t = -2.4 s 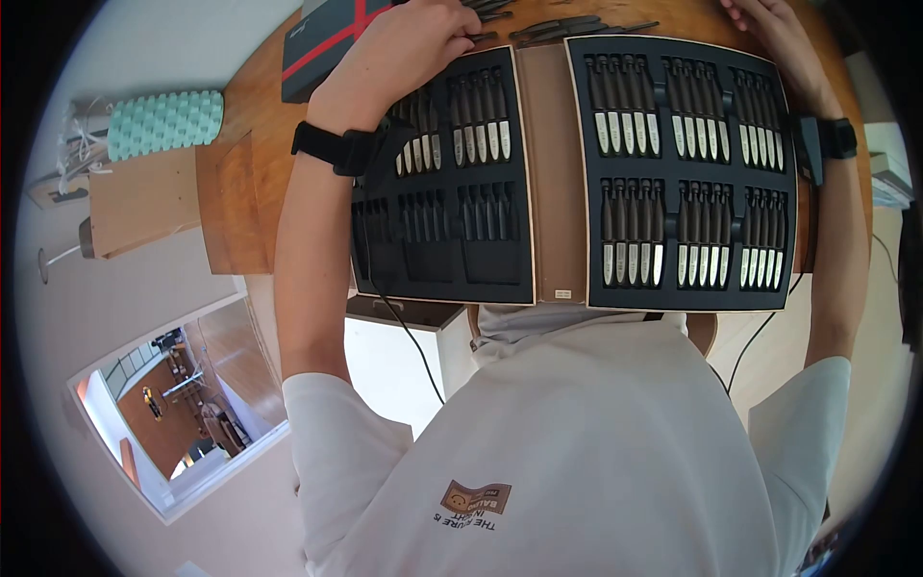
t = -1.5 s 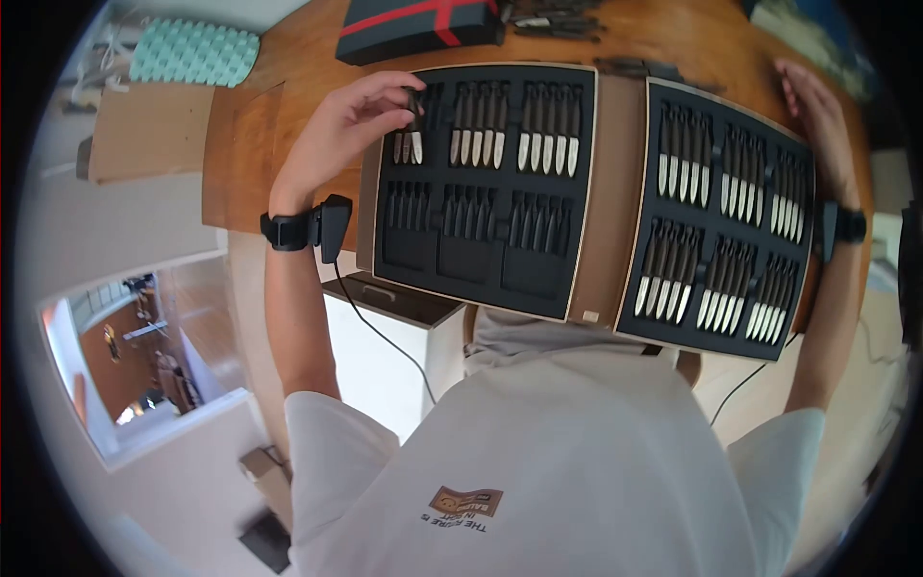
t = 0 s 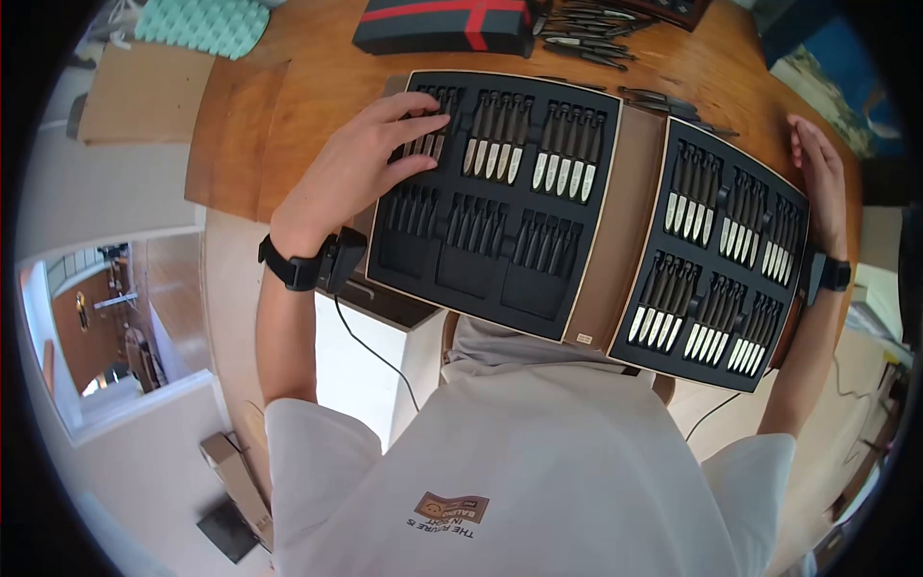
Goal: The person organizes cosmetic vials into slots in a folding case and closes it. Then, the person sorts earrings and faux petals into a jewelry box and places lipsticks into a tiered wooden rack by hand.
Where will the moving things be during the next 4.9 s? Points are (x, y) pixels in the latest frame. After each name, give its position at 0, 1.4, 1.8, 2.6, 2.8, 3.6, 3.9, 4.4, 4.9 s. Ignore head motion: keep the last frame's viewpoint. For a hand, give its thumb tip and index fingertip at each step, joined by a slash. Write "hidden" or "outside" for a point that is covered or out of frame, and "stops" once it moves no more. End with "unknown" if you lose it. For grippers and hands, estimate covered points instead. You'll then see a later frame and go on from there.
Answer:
dark vial with silver end: (431, 127) (456, 131) stops
dark vial with silver end: hidden (501, 71) (440, 106) (437, 109) (440, 119) (457, 129) stops
left hand: (426, 160)/(443, 119) (505, 60)/(533, 23) (426, 95)/(429, 76) (426, 128)/(425, 105) (434, 141)/(435, 111) (433, 160)/(449, 122) (438, 162)/(454, 115) (440, 161)/(456, 114) (440, 160)/(460, 112)

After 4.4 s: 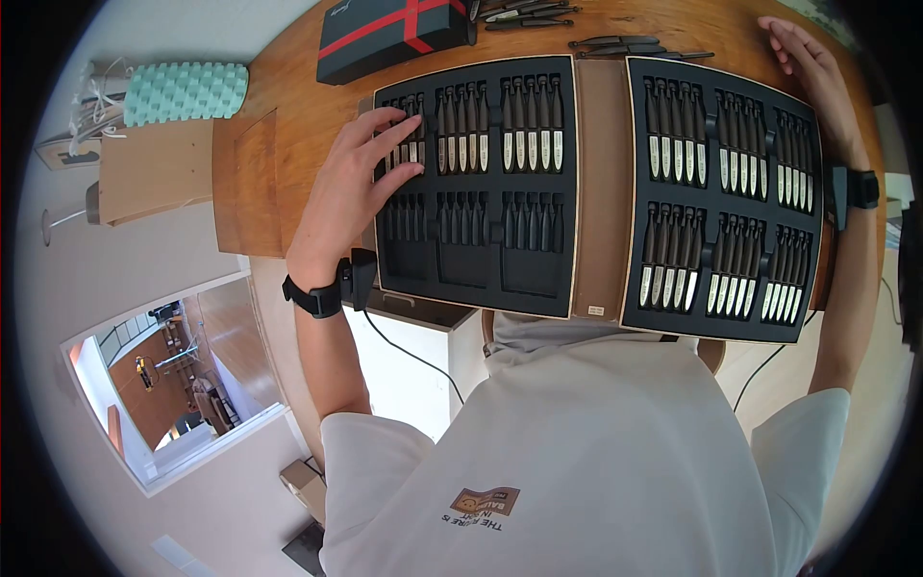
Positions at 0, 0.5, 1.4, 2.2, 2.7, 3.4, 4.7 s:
left hand: (414, 168)/(417, 120) (415, 167)/(419, 117) (414, 164)/(420, 119) (401, 188)/(407, 152) (406, 200)/(405, 170) (405, 196)/(403, 169) (491, 76)/(511, 58)

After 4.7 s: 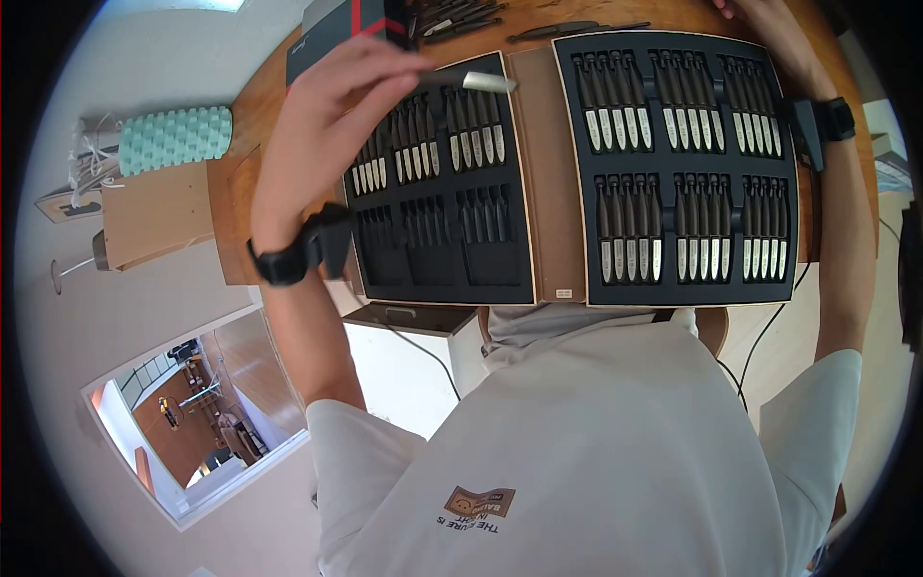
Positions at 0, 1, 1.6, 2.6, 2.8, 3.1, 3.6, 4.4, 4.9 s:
dark vial with silver end: (461, 79) (511, 238) stops
dark vial with silver end: hidden hidden hidden (554, 29) (523, 27) (469, 184) (499, 233) stops
left hand: (410, 88)/(426, 68) (506, 247)/(506, 202) (504, 274)/(504, 218) (540, 35)/(531, 21) (512, 41)/(507, 31) (442, 177)/(446, 162) (497, 241)/(501, 196) (496, 260)/(496, 213) (496, 261)/(496, 214)

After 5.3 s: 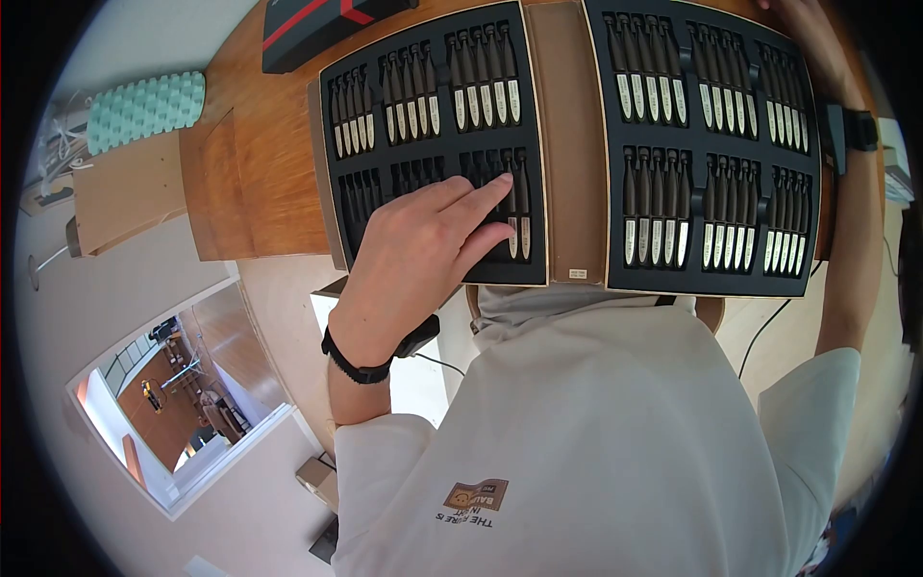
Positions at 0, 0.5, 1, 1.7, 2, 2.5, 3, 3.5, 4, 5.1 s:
dark vial with silver end: hidden hidden hidden hidden hidden hidden (437, 115) (492, 211) (496, 208) (498, 207)

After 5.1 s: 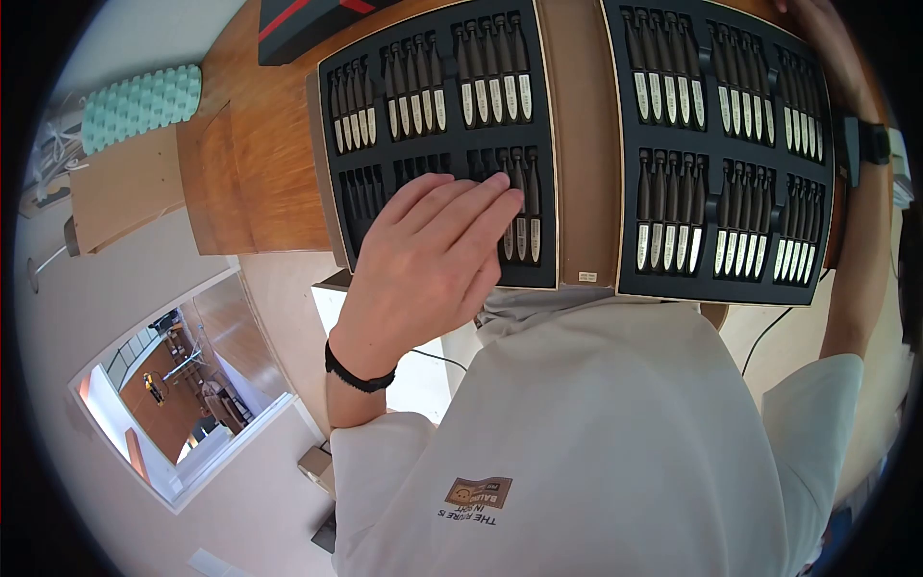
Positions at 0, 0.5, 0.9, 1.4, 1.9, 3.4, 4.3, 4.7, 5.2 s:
dark vial with silver end: hidden hidden hidden hidden (464, 150) (493, 207) stops
left hand: (476, 237)/(511, 200) (505, 230)/(520, 190) outside outside (430, 111)/(448, 91) (482, 232)/(485, 183) (485, 244)/(490, 180) (482, 224)/(481, 181) outside

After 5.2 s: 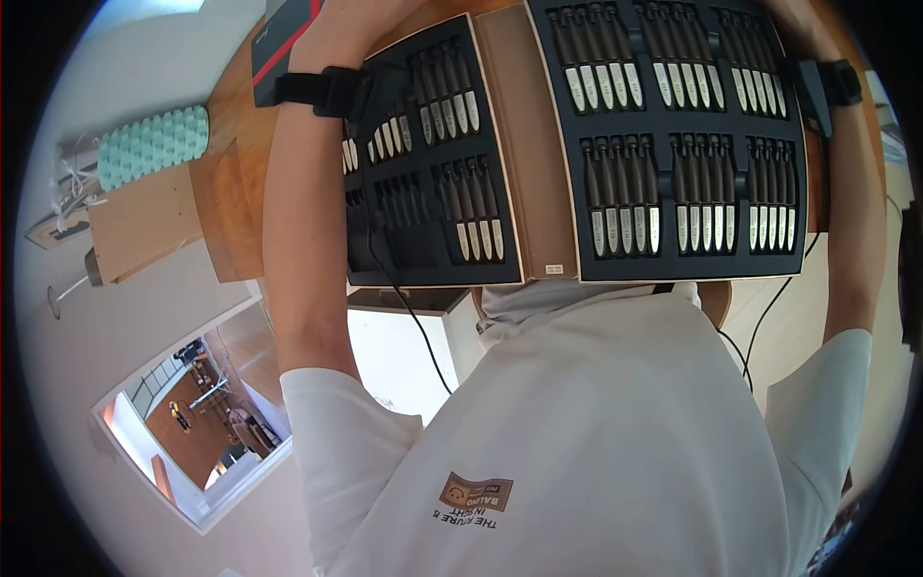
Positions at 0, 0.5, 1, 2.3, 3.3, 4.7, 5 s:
left hand: outside outside (497, 11)/(479, 11) (434, 204)/(430, 178) (441, 224)/(440, 188) (472, 288)/(462, 253) (500, 289)/(491, 250)

